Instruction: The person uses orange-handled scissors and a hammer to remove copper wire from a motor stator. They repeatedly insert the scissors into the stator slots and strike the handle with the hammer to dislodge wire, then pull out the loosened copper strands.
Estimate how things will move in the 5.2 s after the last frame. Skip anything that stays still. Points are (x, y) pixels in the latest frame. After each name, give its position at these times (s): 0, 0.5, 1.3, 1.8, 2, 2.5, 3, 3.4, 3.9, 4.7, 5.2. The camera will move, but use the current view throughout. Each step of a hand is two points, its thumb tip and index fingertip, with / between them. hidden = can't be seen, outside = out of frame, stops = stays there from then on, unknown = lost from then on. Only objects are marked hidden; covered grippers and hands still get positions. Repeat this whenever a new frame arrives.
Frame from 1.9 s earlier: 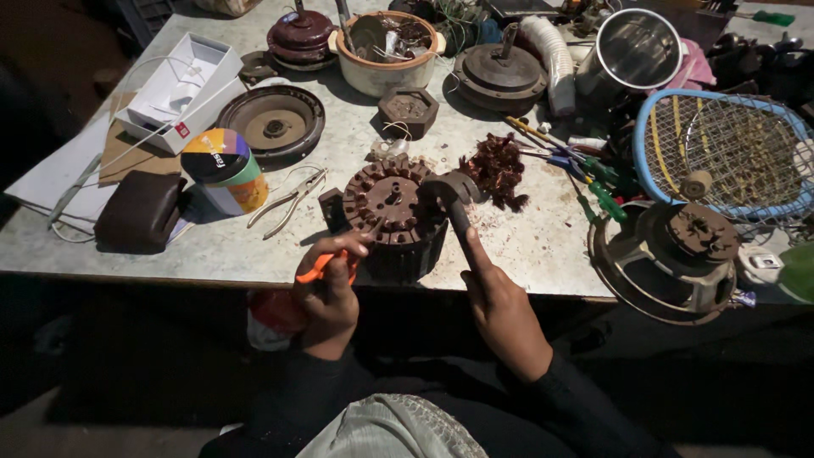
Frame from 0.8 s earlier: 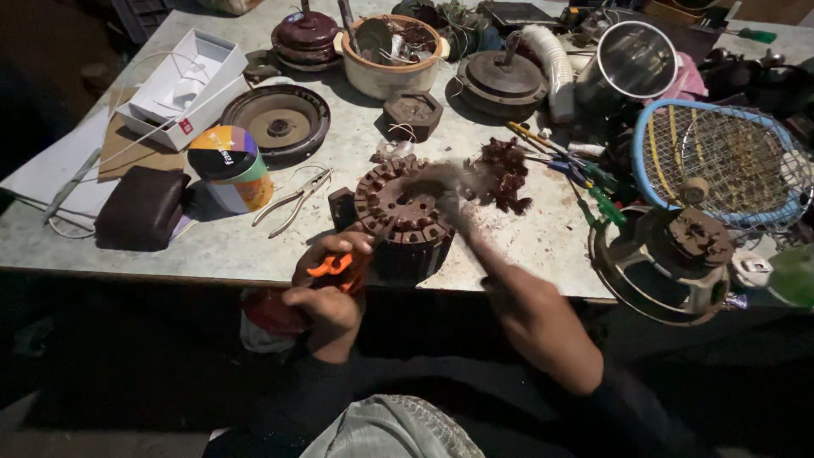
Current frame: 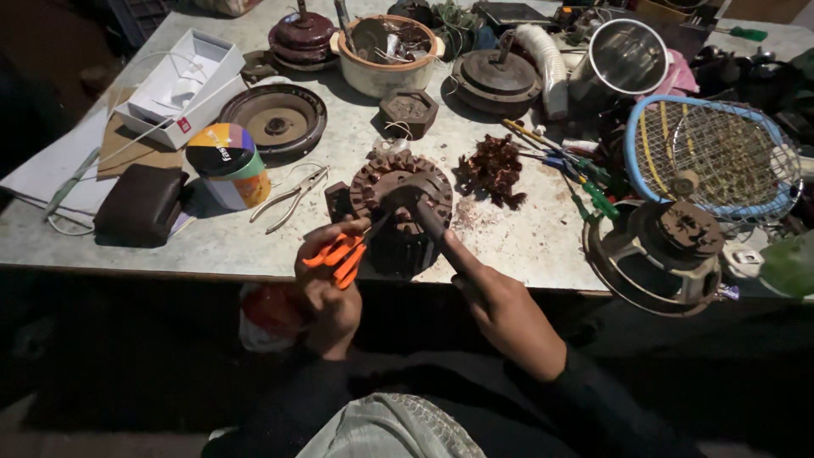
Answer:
orange-handled scissors: (356, 244) (357, 249) (357, 257) (339, 258) (339, 255) (304, 239) (298, 274) (380, 345) (364, 356) (299, 285) (389, 274)
claw hammer: (436, 232) (540, 199) (506, 200) (457, 205) (454, 192) (431, 206) (432, 201) (435, 214) (384, 152) (375, 151) (493, 174)
left hand: (335, 297)/(338, 232) (298, 302)/(339, 244) (303, 311)/(346, 259) (288, 311)/(338, 256) (321, 286)/(319, 250) (283, 237)/(289, 225) (271, 244)/(273, 246) (386, 318)/(384, 315) (349, 354)/(357, 353) (280, 304)/(276, 287) (390, 310)/(396, 305)
right hand: (458, 290)/(451, 233) (521, 270)/(530, 206) (533, 269)/(529, 206) (486, 276)/(477, 216) (477, 257)/(475, 201) (455, 285)/(451, 216) (454, 272)/(451, 209) (448, 258)/(456, 232) (413, 192)/(411, 154) (399, 192)/(407, 173) (476, 213)/(484, 213)

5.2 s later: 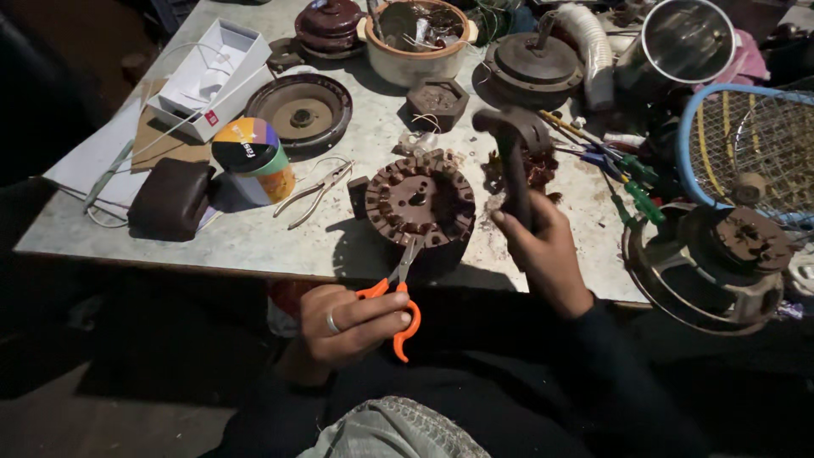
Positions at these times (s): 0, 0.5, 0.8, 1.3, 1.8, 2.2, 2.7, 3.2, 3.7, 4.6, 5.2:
orange-handled scissors: (398, 285) (403, 282) (402, 280) (388, 276) (400, 281) (380, 279) (381, 265) (390, 265) (407, 265) (399, 261) (388, 261)
claw hammer: (515, 176) (525, 211) (514, 219) (508, 224) (507, 225) (504, 225) (502, 226) (499, 225) stops
left hand: (398, 322)/(404, 318) (401, 318)/(413, 306) (397, 318)/(413, 300) (386, 307)/(382, 296) (393, 314)/(400, 308) (372, 309)/(371, 296) (372, 296)/(373, 282) (391, 303)/(391, 283) (422, 303)/(418, 283) (399, 306)/(389, 284) (366, 332)/(377, 277)
right hand: (495, 217)/(504, 216) (510, 245)/(512, 244) (500, 253)/(504, 251) (497, 258)/(500, 255) (498, 258)/(502, 256) (495, 259)/(499, 259) stops

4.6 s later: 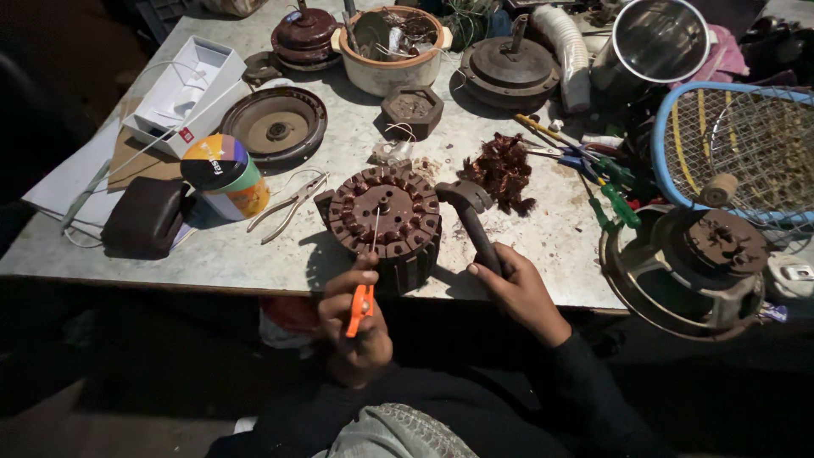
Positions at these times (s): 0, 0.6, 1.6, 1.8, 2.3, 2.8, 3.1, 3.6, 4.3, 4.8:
orange-handled scissors: (368, 276) (357, 276) (314, 271) (305, 278) (298, 271) (302, 267) (309, 265) (318, 265) (309, 270) (287, 271)
claw hammer: (476, 233) (475, 233) (448, 226) (391, 240) (399, 232) (392, 236) (392, 234) (433, 227) (433, 221) (495, 226)
left hand: (367, 322)/(359, 300) (334, 351)/(348, 292) (256, 332)/(306, 263) (246, 335)/(308, 264) (240, 325)/(303, 255) (230, 316)/(299, 249) (266, 316)/(283, 260) (249, 319)/(297, 267) (270, 314)/(290, 268) (293, 266)/(288, 259)
right hand: (472, 272)/(479, 268) (472, 271)/(478, 268) (444, 276)/(446, 211) (425, 292)/(402, 233) (429, 280)/(411, 221) (419, 292)/(400, 235) (418, 294)/(400, 235) (435, 272)/(419, 211) (448, 271)/(444, 215) (494, 259)/(501, 230)

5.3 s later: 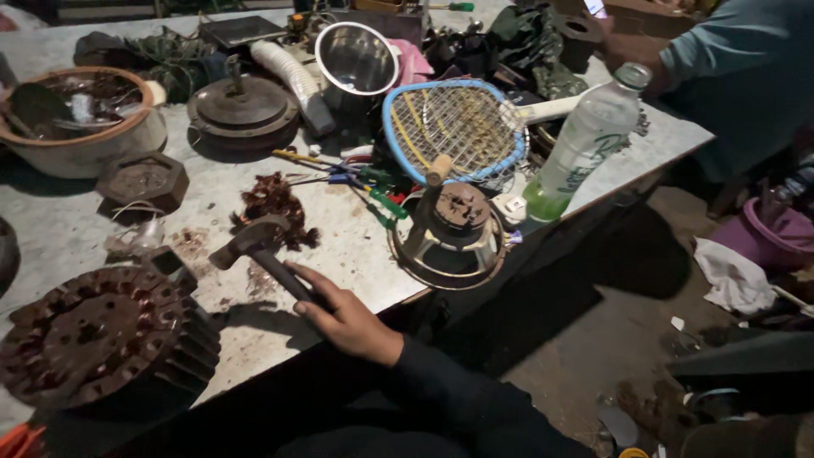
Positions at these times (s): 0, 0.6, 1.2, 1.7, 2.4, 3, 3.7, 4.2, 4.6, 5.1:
orange-handled scissors: outside (39, 455) outside (97, 439) (116, 420) (133, 412) (105, 407) (126, 401) (85, 419) (79, 421)

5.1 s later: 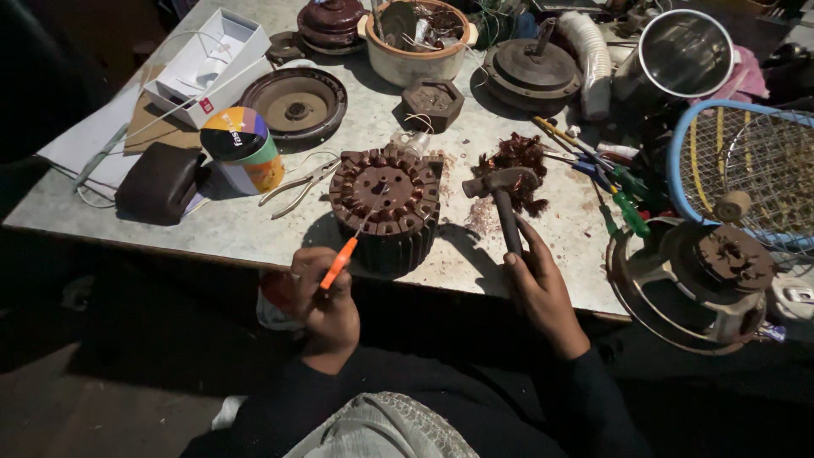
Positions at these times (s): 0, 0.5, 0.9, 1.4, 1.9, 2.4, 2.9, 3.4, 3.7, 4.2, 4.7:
orange-handled scissors: (351, 244) (311, 254) (285, 240) (294, 235) (298, 240) (302, 247) (293, 244) (293, 243) (317, 240) (311, 240) (290, 228)
claw hammer: (507, 223) (492, 222) (491, 220) (486, 217) (491, 211) (422, 235) (411, 232) (407, 230) (405, 231) (405, 231) (412, 236)
left hand: (348, 273)/(341, 262) (278, 251)/(291, 249) (256, 224)/(271, 229) (279, 221)/(292, 229) (290, 220)/(302, 227) (292, 218)/(303, 224) (295, 222)/(306, 229) (301, 224)/(311, 229) (302, 221)/(311, 226) (292, 228)/(301, 230) (274, 222)/(259, 204)
right hand: (510, 260)/(519, 223) (496, 263)/(505, 225) (492, 259)/(501, 218) (488, 258)/(498, 220) (492, 253)/(503, 217) (441, 285)/(443, 228) (436, 302)/(425, 228) (420, 287)/(420, 226) (418, 286)/(418, 227) (425, 293)/(418, 223) (427, 285)/(419, 229)

